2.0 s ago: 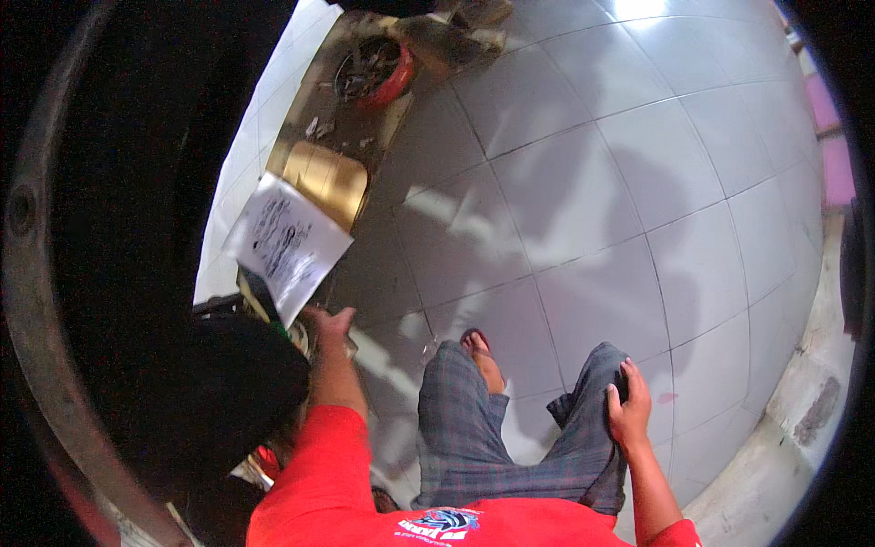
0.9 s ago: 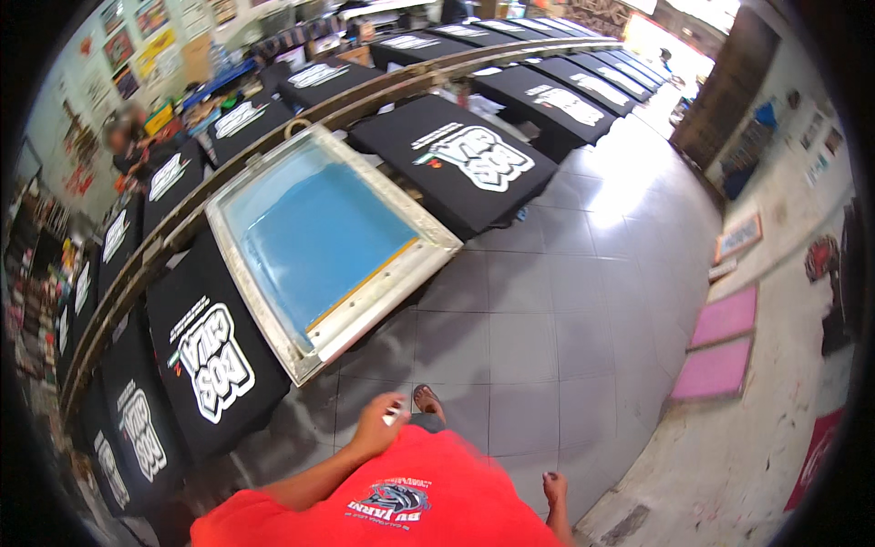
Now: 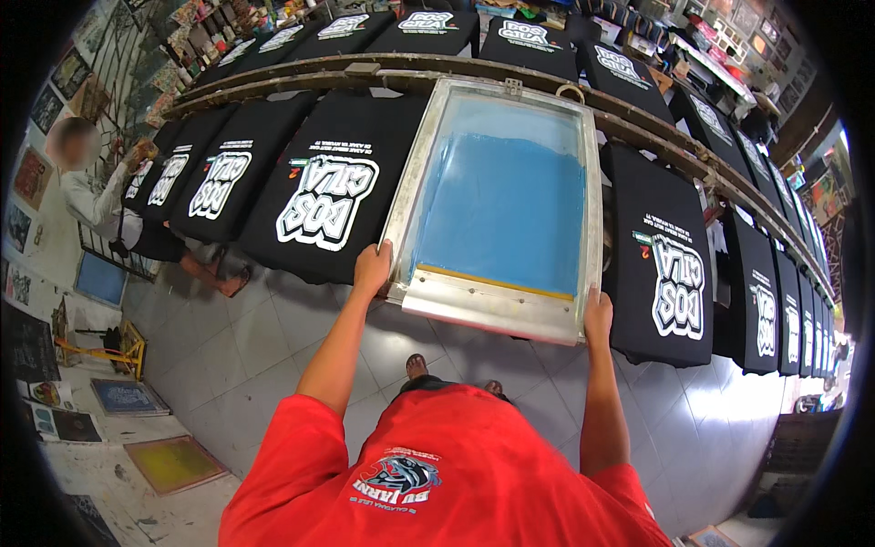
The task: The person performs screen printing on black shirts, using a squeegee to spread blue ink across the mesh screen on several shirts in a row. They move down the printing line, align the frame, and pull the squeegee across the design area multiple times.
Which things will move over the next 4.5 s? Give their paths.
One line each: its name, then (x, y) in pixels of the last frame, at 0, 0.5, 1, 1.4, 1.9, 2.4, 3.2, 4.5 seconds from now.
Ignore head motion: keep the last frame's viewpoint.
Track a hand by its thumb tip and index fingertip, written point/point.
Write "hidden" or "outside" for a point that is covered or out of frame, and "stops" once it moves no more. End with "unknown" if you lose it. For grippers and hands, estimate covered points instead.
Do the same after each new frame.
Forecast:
metal-framed printing screen with blue mesh: (500, 202) (618, 274) (640, 419) (620, 381) (439, 232) (323, 212) (339, 197) (350, 189)
aluminium squeegee with yellow blade: (492, 304) (544, 412) (512, 508) (500, 498) (319, 360) (260, 305) (270, 287) (283, 273)
left hand: (387, 241)/(382, 256) (463, 305)/(460, 309) (507, 395)/(500, 387) (455, 378)/(448, 379) (253, 260)/(265, 268) (208, 244)/(220, 256) (223, 234)/(235, 246) (239, 229)/(246, 235)
right hand: (593, 286)/(591, 295) (665, 437)/(666, 433) outside (605, 545)/(601, 536) (507, 414)/(518, 411) (378, 307)/(382, 313) (396, 281)/(398, 295) (402, 273)/(419, 275)

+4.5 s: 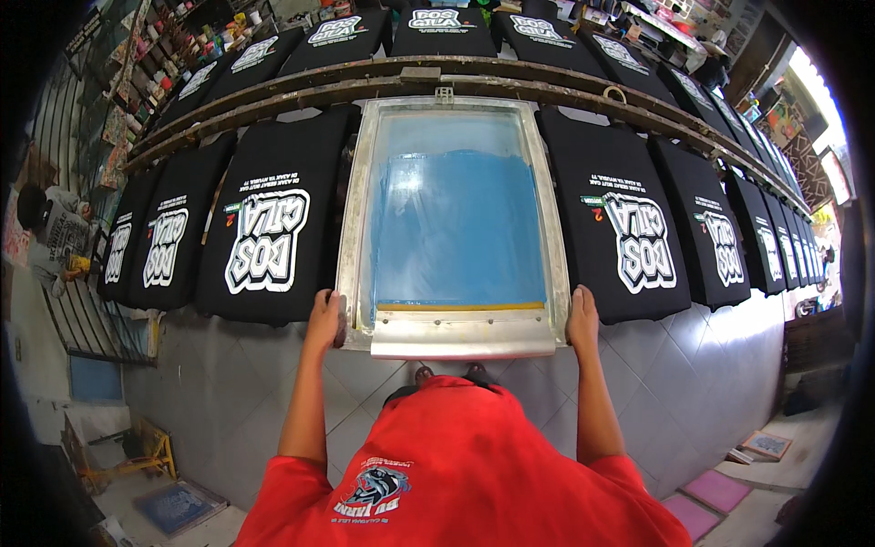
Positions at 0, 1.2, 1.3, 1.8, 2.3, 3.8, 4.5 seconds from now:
aluminium squeegee with yellow blade: (462, 332) (455, 289) (454, 290) (466, 303) (456, 318) (461, 313) (457, 337)
left hand: (334, 294)/(336, 298) (338, 312)/(328, 302) (344, 305)/(329, 285) (390, 310)/(393, 296) (366, 304)/(356, 279) (375, 323)/(382, 307) (382, 351)/(386, 334)
right hand: (577, 292)/(579, 289) (533, 296)/(530, 273) (534, 297)/(531, 273) (540, 308)/(540, 292) (544, 323)/(539, 306) (545, 319)/(542, 303) (541, 342)/(536, 332)

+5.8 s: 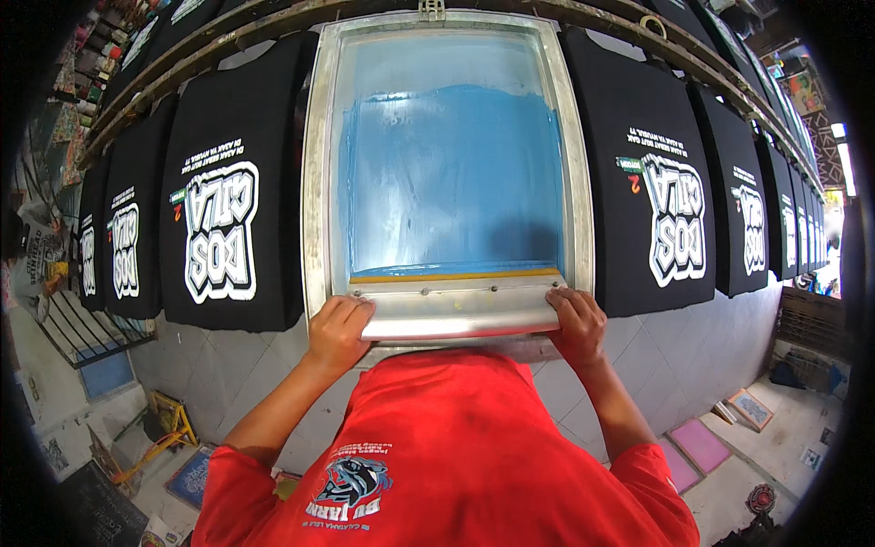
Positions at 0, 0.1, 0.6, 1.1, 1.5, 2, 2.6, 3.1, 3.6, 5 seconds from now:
metal-framed printing screen with blue mesh: (448, 171) (448, 171) (448, 171) (448, 171) (448, 171) (448, 171) (448, 171) (448, 171) (448, 171) (238, 216)
aluminium squeegee with yellow blade: (459, 306) (460, 283) (454, 158) (462, 164) (465, 354) (463, 290) (456, 103) (472, 328) (466, 349) (257, 359)
left hand: (371, 322)/(370, 307) (370, 300)/(369, 284) (359, 178)/(367, 161) (355, 186)/(349, 168) (373, 365)/(377, 351) (374, 309)/(375, 289) (374, 116)/(369, 102) (374, 341)/(377, 329) (394, 373)/(389, 354) (162, 328)/(173, 326)
right hand: (553, 309)/(553, 297) (551, 287)/(554, 272) (546, 171)/(546, 152) (571, 179)/(580, 164) (560, 354)/(562, 345) (557, 290)/(559, 278) (542, 116)/(550, 103) (571, 329)/(572, 315) (540, 361)/(556, 345) (345, 349)/(353, 352)

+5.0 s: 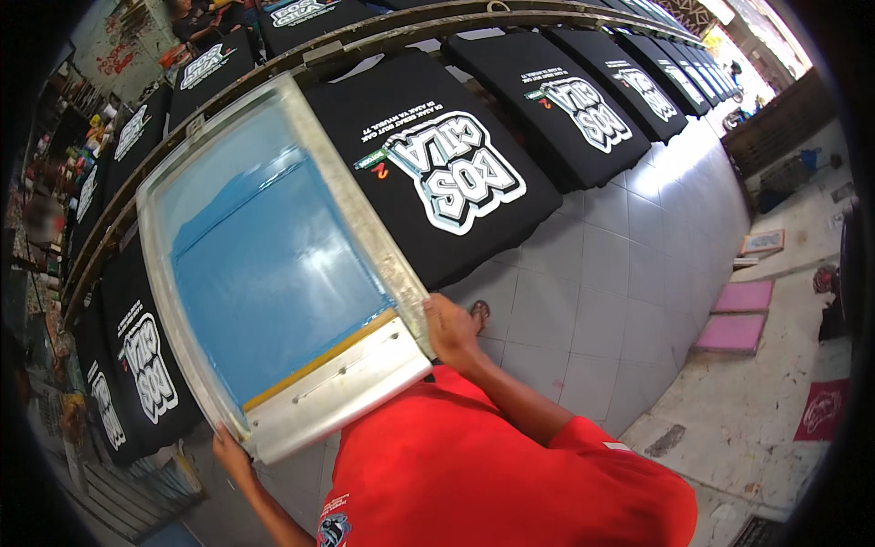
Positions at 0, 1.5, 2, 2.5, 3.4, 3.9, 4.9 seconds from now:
aluminium squeegee with yellow blade: (338, 388) (299, 380) (303, 371) (305, 370) (294, 376) (276, 367) (225, 232)
left hand: (217, 424)/(227, 423) (207, 404)/(217, 407) (210, 395)/(219, 399) (214, 393)/(222, 393) (221, 401)/(227, 398) (214, 404)/(198, 396) (186, 272)/(186, 255)
right hand: (424, 301)/(429, 311) (387, 298)/(396, 310) (394, 286)/(404, 305) (389, 286)/(394, 288) (361, 371)/(339, 351) (338, 353)/(322, 326) (289, 196)/(272, 186)

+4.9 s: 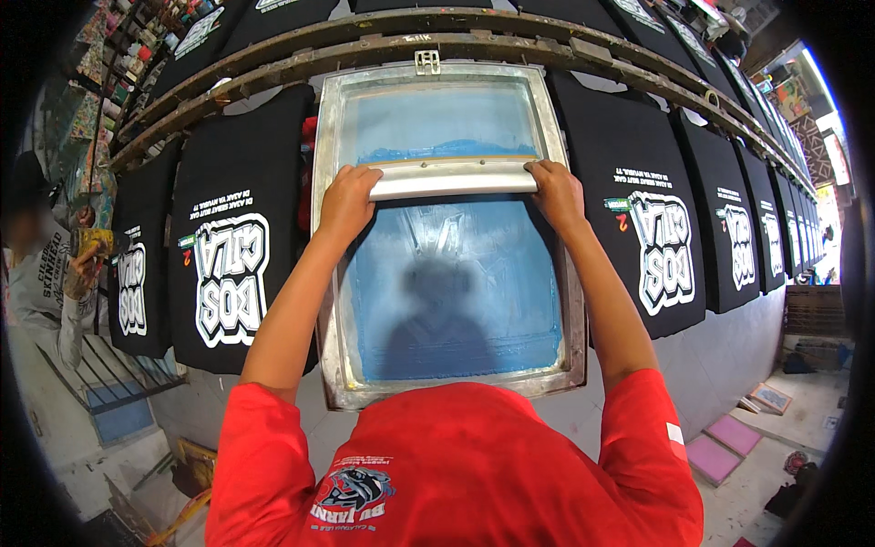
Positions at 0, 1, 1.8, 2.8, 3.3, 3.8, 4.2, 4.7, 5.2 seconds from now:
aluminium squeegee with yellow blade: (451, 179) (463, 264) (464, 365) (463, 394) (466, 392) (461, 307) (454, 194) (467, 259) (467, 390)
left hand: (366, 194)/(380, 174) (352, 286)/(359, 262) (375, 372)/(376, 365) (377, 409)/(387, 393) (380, 403)/(387, 390) (369, 328)/(382, 310) (363, 211)/(372, 190) (353, 276)/(360, 254) (380, 404)/(387, 387)
right hand: (539, 188)/(531, 167) (571, 277)/(567, 251) (558, 361)/(560, 350) (554, 393)/(552, 380) (554, 391)/(552, 378) (546, 310)/(546, 290) (541, 200)/(536, 179) (579, 258)/(581, 240) (555, 392)/(554, 378)

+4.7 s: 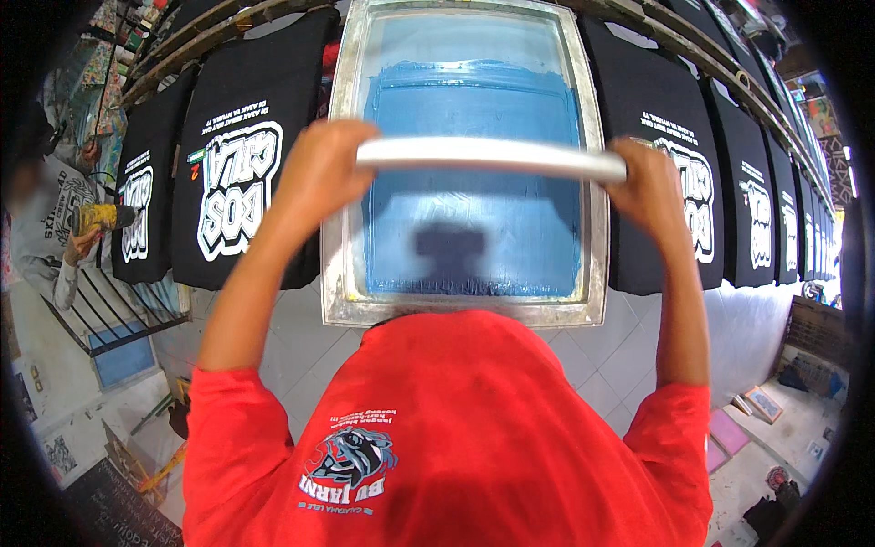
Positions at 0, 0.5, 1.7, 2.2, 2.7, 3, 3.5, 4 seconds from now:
aluminium squeegee with yellow blade: (489, 157) (477, 310) (476, 185) (480, 64) (481, 300) (477, 306) (478, 306) (474, 295)
left hand: (366, 167)/(376, 144) (381, 319)/(391, 299) (379, 200)/(392, 179) (386, 71)/(389, 62) (379, 308)/(392, 290) (385, 315)/(395, 301) (409, 333)/(397, 306) (332, 256)/(330, 256)
right hand: (605, 175)/(608, 157) (569, 325)/(570, 308) (563, 200)/(566, 181) (565, 87)/(574, 74) (580, 311)/(582, 293) (567, 318)/(569, 302) (538, 334)/(561, 304) (603, 262)/(589, 268)

